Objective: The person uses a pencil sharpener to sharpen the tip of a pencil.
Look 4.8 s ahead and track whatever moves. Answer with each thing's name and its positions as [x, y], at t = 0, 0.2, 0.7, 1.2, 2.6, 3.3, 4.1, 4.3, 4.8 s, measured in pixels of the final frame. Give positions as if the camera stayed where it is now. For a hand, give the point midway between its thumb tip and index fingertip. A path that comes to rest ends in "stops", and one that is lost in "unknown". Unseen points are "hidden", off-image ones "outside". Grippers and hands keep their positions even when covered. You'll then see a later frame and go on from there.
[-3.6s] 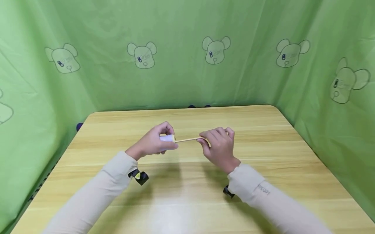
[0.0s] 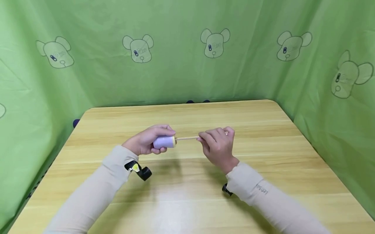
purple pencil sharpener with yellow lid: [165, 142] [164, 142] [168, 142] [174, 149] [169, 142] [165, 138] [170, 141] [170, 144] [166, 137]
yellow pencil: [198, 137] [198, 138] [200, 137] [203, 145] [198, 133] [198, 136] [199, 141] [200, 141] [198, 133]
left hand: [183, 135] [182, 134] [186, 136] [191, 147] [187, 142] [183, 132] [186, 143] [189, 144] [183, 129]
right hand: [208, 134] [207, 134] [210, 135] [211, 144] [207, 136] [209, 134] [208, 141] [211, 141] [206, 129]

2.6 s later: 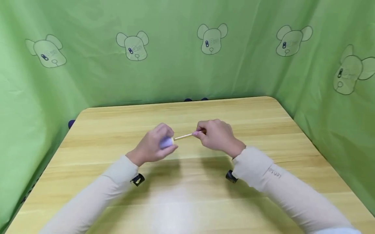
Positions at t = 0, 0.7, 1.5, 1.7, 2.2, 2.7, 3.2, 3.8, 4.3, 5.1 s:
purple pencil sharpener with yellow lid: [165, 142] [161, 138] [165, 142] [166, 145] [161, 137] [166, 134] [168, 140] [170, 140] [168, 137] [171, 149]
yellow pencil: [195, 133] [194, 136] [196, 141] [197, 142] [194, 133] [199, 134] [201, 135] [201, 137] [201, 135] [200, 145]
left hand: [184, 142] [179, 133] [182, 143] [186, 145] [179, 129] [184, 128] [186, 132] [189, 141] [185, 130] [189, 149]
right hand: [204, 136] [206, 134] [206, 142] [208, 141] [203, 129] [209, 130] [209, 135] [207, 138] [209, 132] [206, 144]

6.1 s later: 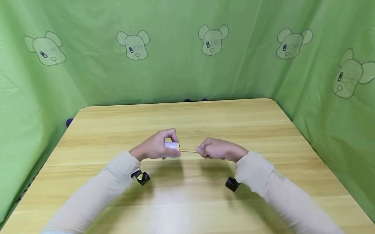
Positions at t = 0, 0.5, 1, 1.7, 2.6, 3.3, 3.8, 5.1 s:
purple pencil sharpener with yellow lid: [171, 148] [167, 140] [171, 143] [172, 139] [171, 139] [173, 136] [162, 133] [164, 131]
yellow pencil: [199, 138] [200, 137] [201, 139] [201, 138] [200, 138] [201, 135] [208, 133] [218, 136]
left hand: [187, 147] [185, 139] [188, 145] [190, 140] [191, 144] [190, 137] [180, 133] [178, 130]

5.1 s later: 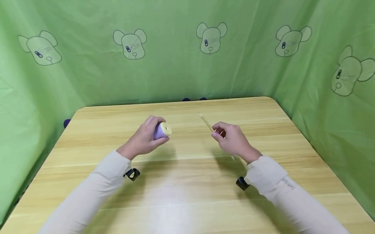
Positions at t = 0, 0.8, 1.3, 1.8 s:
purple pencil sharpener with yellow lid: [162, 131] [156, 137] [156, 145] [157, 151]
yellow pencil: [217, 136] [232, 141] [232, 149] [231, 153]
left hand: [176, 130] [169, 136] [168, 144] [169, 148]
right hand: [220, 132] [237, 134] [238, 141] [237, 146]

